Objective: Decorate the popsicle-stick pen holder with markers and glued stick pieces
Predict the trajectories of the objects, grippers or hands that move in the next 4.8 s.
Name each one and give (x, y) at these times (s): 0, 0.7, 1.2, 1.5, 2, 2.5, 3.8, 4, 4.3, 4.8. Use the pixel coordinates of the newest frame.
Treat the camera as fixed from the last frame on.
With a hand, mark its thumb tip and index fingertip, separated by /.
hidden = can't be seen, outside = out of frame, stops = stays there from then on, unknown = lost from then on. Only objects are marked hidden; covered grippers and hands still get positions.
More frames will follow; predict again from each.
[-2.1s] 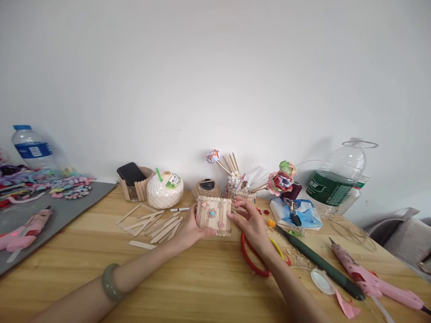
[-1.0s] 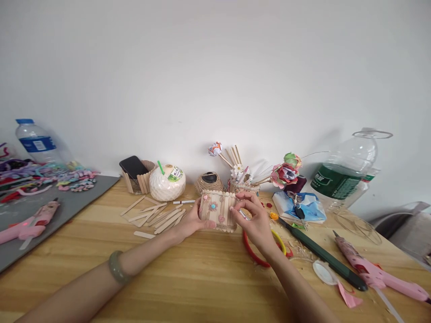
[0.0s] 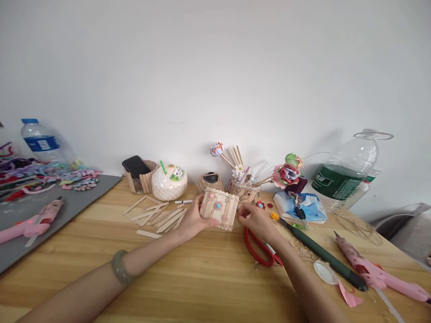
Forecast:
decorated popsicle-stick pen holder: (219, 208) (196, 185) (176, 160) (161, 147) (164, 143) (186, 157) (215, 210) (213, 209) stops
left hand: (219, 222)/(208, 195) (198, 197)/(181, 180) (180, 174)/(160, 160) (165, 161)/(145, 150) (167, 158)/(151, 149) (187, 171)/(169, 158) (201, 234)/(190, 199) (161, 208)/(167, 205) (163, 209)/(168, 212) (160, 210)/(164, 214)
right hand: (242, 217)/(240, 219) (233, 225)/(226, 228) (218, 225)/(209, 215) (190, 223)/(188, 207) (188, 247)/(184, 228) (180, 249)/(183, 221) (219, 220)/(227, 194) (211, 225)/(223, 195) (218, 220)/(232, 195) (242, 239)/(249, 218)

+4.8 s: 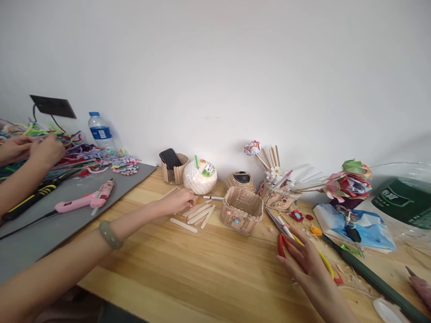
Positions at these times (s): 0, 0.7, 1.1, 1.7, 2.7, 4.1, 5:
left hand: (191, 204)/(194, 208) (267, 305)/(263, 296) outside (294, 282)/(300, 278) (255, 289)/(254, 296) (236, 268)/(240, 275) (184, 199)/(185, 202)
right hand: (280, 251)/(286, 229) (266, 304)/(264, 317) outside (328, 271)/(317, 260) (295, 240)/(287, 238) (355, 241)/(348, 242) (302, 260)/(298, 250)

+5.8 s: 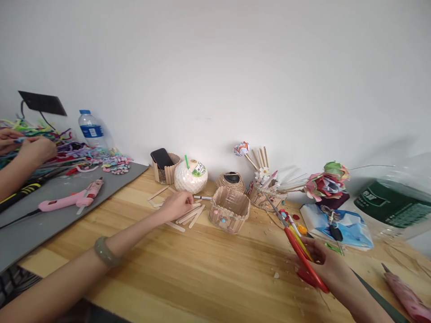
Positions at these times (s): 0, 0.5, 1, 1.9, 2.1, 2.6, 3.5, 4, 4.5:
red and yellow scissors: (297, 244) (330, 270) outside hidden hidden hidden hidden outside outside
short cut popsicle stick: hidden (215, 228) (248, 270) (248, 283) (263, 282) (257, 285) stops
tiny wooden stick offcut: (276, 275) (276, 275) (276, 275) (276, 275) (276, 275) (305, 288) (268, 283) (222, 268) hidden
left hand: (193, 205)/(193, 205) (220, 235)/(217, 232) (267, 295)/(249, 277) (253, 299)/(255, 295) (279, 290)/(283, 293) (319, 297)/(312, 285) (272, 287)/(270, 288) (223, 268)/(224, 270) (233, 263)/(238, 264)
right hand: (289, 254)/(295, 243) (307, 259)/(294, 249) (359, 250)/(331, 248) outside/(425, 319) outside outside outside (333, 315)/(319, 319) (336, 317)/outside

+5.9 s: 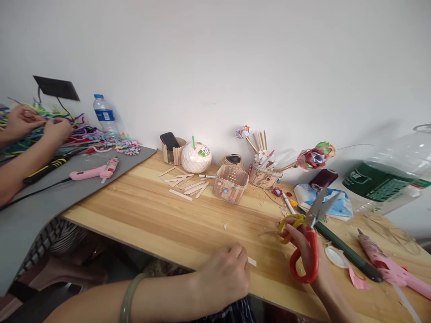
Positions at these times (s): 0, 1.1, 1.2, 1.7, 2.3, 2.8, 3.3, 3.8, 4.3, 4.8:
decorated popsicle-stick pen holder: (230, 183) (230, 183) (230, 183) (232, 186) (234, 207) (237, 201) (237, 195) (234, 188) (237, 190) (237, 190)
red and yellow scissors: (307, 229) (331, 280) (333, 283) (327, 279) stops
short cut popsicle stick: (251, 261) (245, 282) (246, 279) (256, 253) stops
left hand: (239, 272)/(237, 275) (236, 276)/(240, 283) (239, 272)/(243, 280) (255, 190)/(248, 187) (225, 189)/(224, 184) (224, 187)/(221, 181) (227, 179)/(227, 177) (230, 179)/(230, 172) (211, 183)/(220, 178) (256, 258)/(255, 254)
right hand: (285, 223)/(284, 225) (302, 266)/(290, 264) (303, 270)/(291, 269) (299, 263)/(292, 267) (299, 265)/(292, 268) (298, 264)/(291, 264) (298, 265)/(291, 265) (299, 266)/(290, 263) (299, 265)/(291, 264) (298, 266)/(291, 266)

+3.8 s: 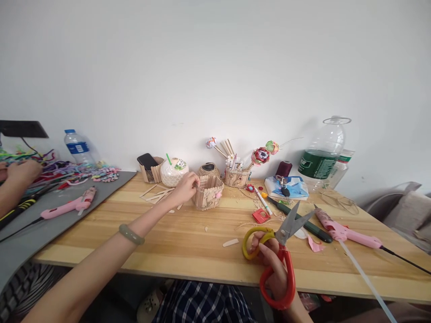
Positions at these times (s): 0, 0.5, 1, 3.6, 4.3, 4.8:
red and yellow scissors: (279, 245) (279, 246) (279, 247) (241, 264) stops
short cut popsicle stick: (230, 242) (230, 242) (232, 243) (224, 249) stops
left hand: (204, 184)/(204, 179) (186, 191)/(193, 185) (232, 248)/(232, 245) (232, 242)/(221, 247) stops
right hand: (259, 241)/(255, 242) (259, 240)/(256, 242) (258, 241)/(255, 244) (233, 286)/(224, 271) (233, 289)/(218, 252) (237, 289)/(224, 252)

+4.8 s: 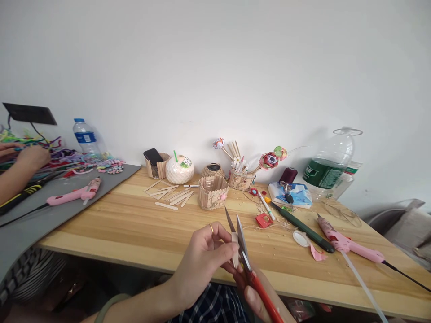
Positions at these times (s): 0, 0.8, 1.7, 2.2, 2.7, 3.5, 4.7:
short cut popsicle stick: (235, 249) (233, 250) (228, 250) (227, 248) (226, 246) (224, 236) (227, 230)
left hand: (244, 243)/(230, 246) (240, 246)/(228, 248) (235, 247)/(226, 247) (233, 246)/(225, 246) (234, 244)/(224, 243) (233, 236)/(224, 236) (233, 227)/(232, 239)
right hand: (244, 291)/(229, 254) (249, 291)/(231, 276) (246, 290)/(232, 277) (245, 286)/(239, 281) (249, 288)/(254, 293) (251, 282)/(255, 293) (250, 291)/(231, 280)

